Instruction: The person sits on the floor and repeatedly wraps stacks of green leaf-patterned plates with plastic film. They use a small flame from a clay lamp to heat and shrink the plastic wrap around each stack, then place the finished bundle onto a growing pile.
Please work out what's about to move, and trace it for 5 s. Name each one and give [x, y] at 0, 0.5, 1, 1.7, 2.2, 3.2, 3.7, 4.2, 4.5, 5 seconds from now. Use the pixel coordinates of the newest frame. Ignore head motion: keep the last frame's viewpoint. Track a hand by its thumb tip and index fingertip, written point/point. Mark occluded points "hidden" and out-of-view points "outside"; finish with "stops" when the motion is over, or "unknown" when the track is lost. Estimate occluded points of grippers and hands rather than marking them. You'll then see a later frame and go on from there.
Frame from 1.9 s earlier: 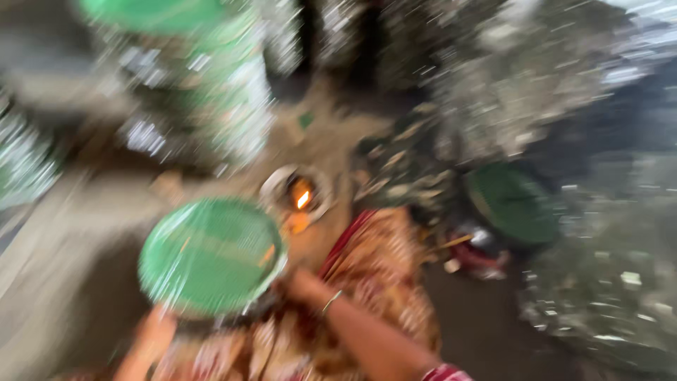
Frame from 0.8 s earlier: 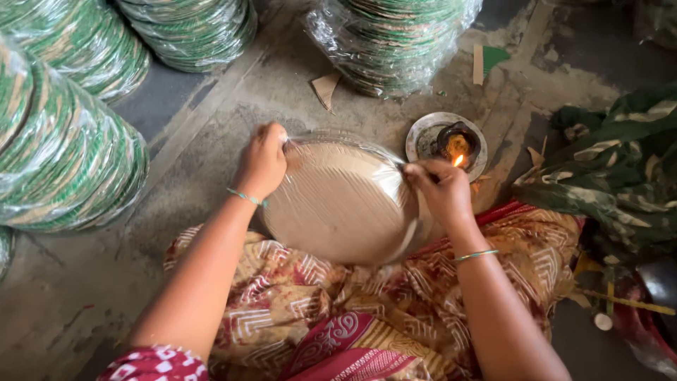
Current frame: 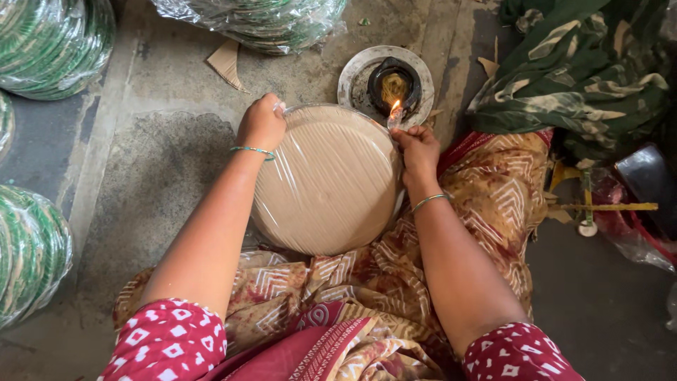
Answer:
plastic-wrapped bundle of green plates: [326, 179] [310, 199] [306, 221] [328, 181] [300, 190] [305, 154] [258, 41] [325, 178] [329, 180] [302, 200]
left hand: [282, 106]/[278, 105] [246, 133]/[248, 129] [207, 154]/[217, 155] [280, 191]/[263, 174] [246, 208]/[226, 163] [247, 211]/[244, 209] [163, 148]/[153, 135] [251, 125]/[250, 124] [261, 122]/[258, 125] [256, 126]/[260, 126]
right hand: [395, 131]/[409, 132] [357, 146]/[345, 137] [269, 180]/[266, 173] [398, 123]/[396, 124] [378, 168]/[384, 154] [388, 198]/[391, 190] [371, 166]/[365, 160] [388, 125]/[386, 122] [394, 126]/[405, 122] [351, 156]/[349, 145]

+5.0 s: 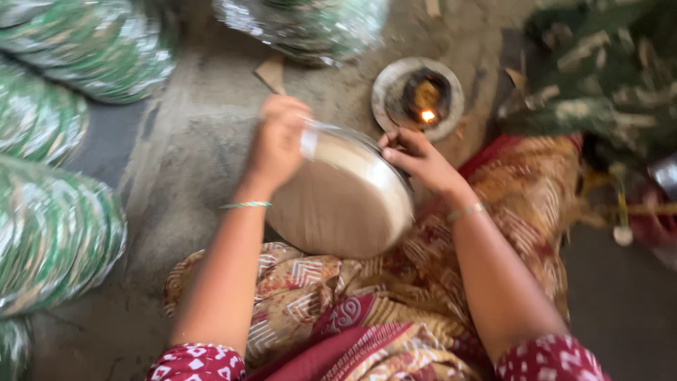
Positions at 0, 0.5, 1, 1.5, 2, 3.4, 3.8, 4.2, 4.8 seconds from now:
plastic-wrapped bundle of green plates: [338, 190] [363, 202] [364, 171] [327, 177] [209, 164] [144, 147] stops
plastic-wrapped bundle of green plates: hidden hidden hidden hidden hidden hidden [314, 214] [319, 126] [309, 145]
left hand: [303, 120]/[307, 120] [309, 134]/[313, 121] [311, 173]/[302, 164] [309, 217]/[273, 179] [302, 186]/[293, 165] outside [219, 19]/[241, 46] [253, 181]/[256, 178] [284, 191]/[273, 206]
right hand: [386, 153]/[385, 144] [408, 136]/[414, 136] [436, 123]/[433, 127] [435, 138]/[412, 123] [295, 142]/[294, 133] [429, 122]/[426, 93] [446, 117]/[430, 118] [411, 165]/[410, 163] [371, 188]/[375, 188]

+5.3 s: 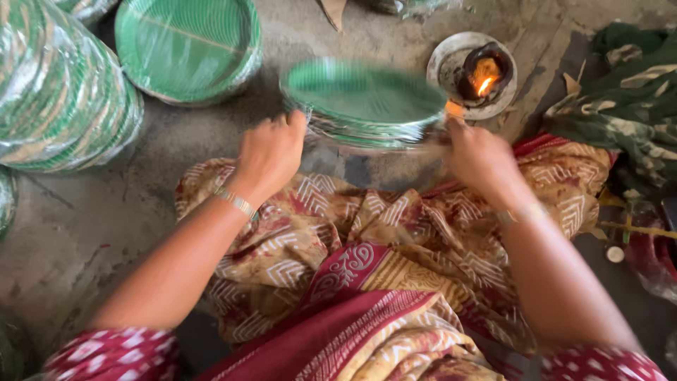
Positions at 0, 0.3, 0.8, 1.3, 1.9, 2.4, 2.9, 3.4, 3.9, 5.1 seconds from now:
plastic-wrapped bundle of green plates: [365, 103] [461, 196] [358, 131] [376, 141] [374, 135] [389, 143] [379, 142] [369, 122] [358, 86] [376, 42]
left hand: [294, 128]/[293, 127] [283, 25]/[274, 23] [307, 46]/[308, 37] [357, 57]/[356, 57] [375, 42]/[376, 42] [337, 36]/[334, 53] [335, 132]/[317, 112] [328, 126]/[305, 67] [298, 135]/[279, 91] [286, 23]/[288, 16]
right hand: [454, 148]/[456, 130] [553, 62]/[539, 62] [452, 108]/[449, 111] [457, 113]/[461, 109] [430, 122]/[433, 102] [453, 89]/[452, 90] [457, 114]/[454, 115] [460, 127]/[468, 109] [412, 145]/[416, 136] [469, 103]/[463, 107]

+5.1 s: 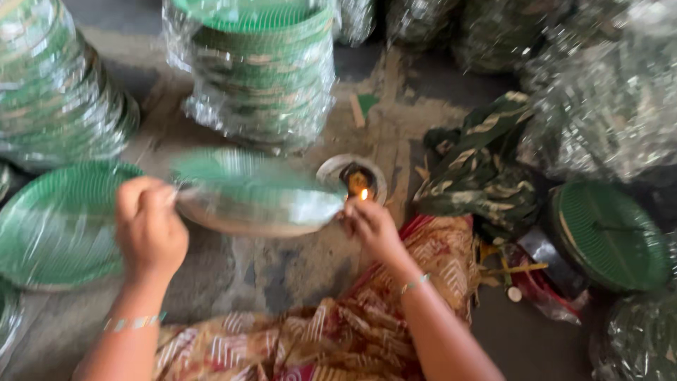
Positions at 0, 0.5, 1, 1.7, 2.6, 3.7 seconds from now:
plastic-wrapped bundle of green plates: [257, 194] [287, 254] [279, 264] [269, 289] [287, 239] [34, 219]
left hand: [166, 208]/[166, 203] [231, 208]/[228, 209] [218, 210]/[216, 209] [267, 209]/[265, 213] [236, 247]/[220, 244] [140, 258]/[73, 258]
right hand: [347, 219]/[345, 222] [346, 212]/[344, 208] [345, 224]/[345, 224] [297, 231]/[301, 230] [350, 203]/[349, 207] [158, 259]/[147, 248]

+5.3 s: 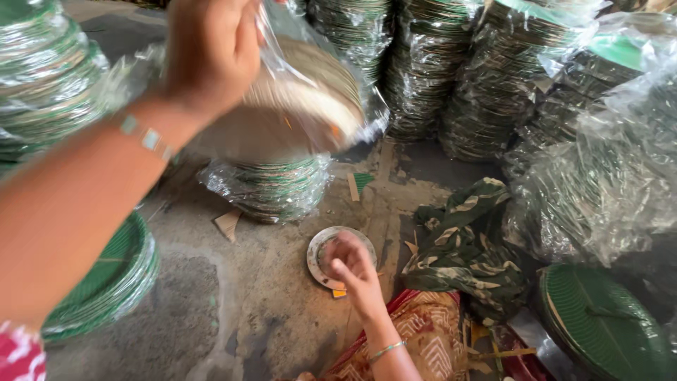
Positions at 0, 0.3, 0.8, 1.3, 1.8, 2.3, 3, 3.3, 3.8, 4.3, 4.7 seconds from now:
plastic-wrapped bundle of green plates: [280, 101] [212, 296] [233, 279] [230, 285] [247, 275] [297, 367] [246, 307] [263, 310] [245, 302] [243, 327] [270, 308]
left hand: [233, 15]/[253, 28] [158, 123]/[170, 116] [131, 325]/[134, 312] [196, 318]/[174, 322] [197, 324]/[200, 336] [124, 269]/[115, 270] [214, 246]/[210, 247] [245, 242]/[240, 244] [223, 233]/[222, 235] [234, 241]/[234, 243] [210, 303]/[203, 294]
right hand: [337, 264]/[339, 242] [340, 270]/[322, 246] [321, 321]/[320, 318] [275, 322]/[294, 307] [305, 305]/[307, 313] [307, 244]/[308, 257] [308, 271]/[308, 271] [328, 277]/[335, 276] [305, 285]/[311, 273] [265, 274]/[268, 271] [335, 269]/[330, 272]

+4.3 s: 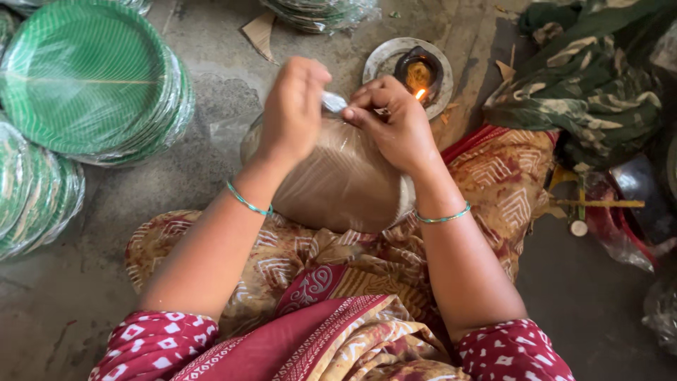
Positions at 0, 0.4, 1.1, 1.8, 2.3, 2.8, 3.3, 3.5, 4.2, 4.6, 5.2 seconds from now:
plastic-wrapped bundle of green plates: [330, 175] [345, 152] [318, 153] [304, 122] [306, 163] [304, 49] [342, 157] [346, 158] [343, 181] [346, 159] [337, 149]
left hand: [313, 68]/[311, 72] [284, 144]/[273, 133] [280, 176]/[246, 112] [252, 190]/[244, 183] [176, 139]/[169, 142] [196, 96]/[192, 84] [282, 94]/[283, 92] [288, 96]/[288, 95] [344, 103]/[342, 98] [280, 94]/[272, 108] [290, 138]/[271, 118]
right hand: [351, 116]/[355, 112] [421, 112]/[414, 116] [397, 153]/[399, 140] [368, 172]/[374, 174] [456, 142]/[443, 136] [405, 120]/[400, 128] [416, 117]/[416, 112] [415, 117]/[425, 118] [370, 126]/[369, 116] [413, 104]/[407, 109] [416, 113]/[418, 113]

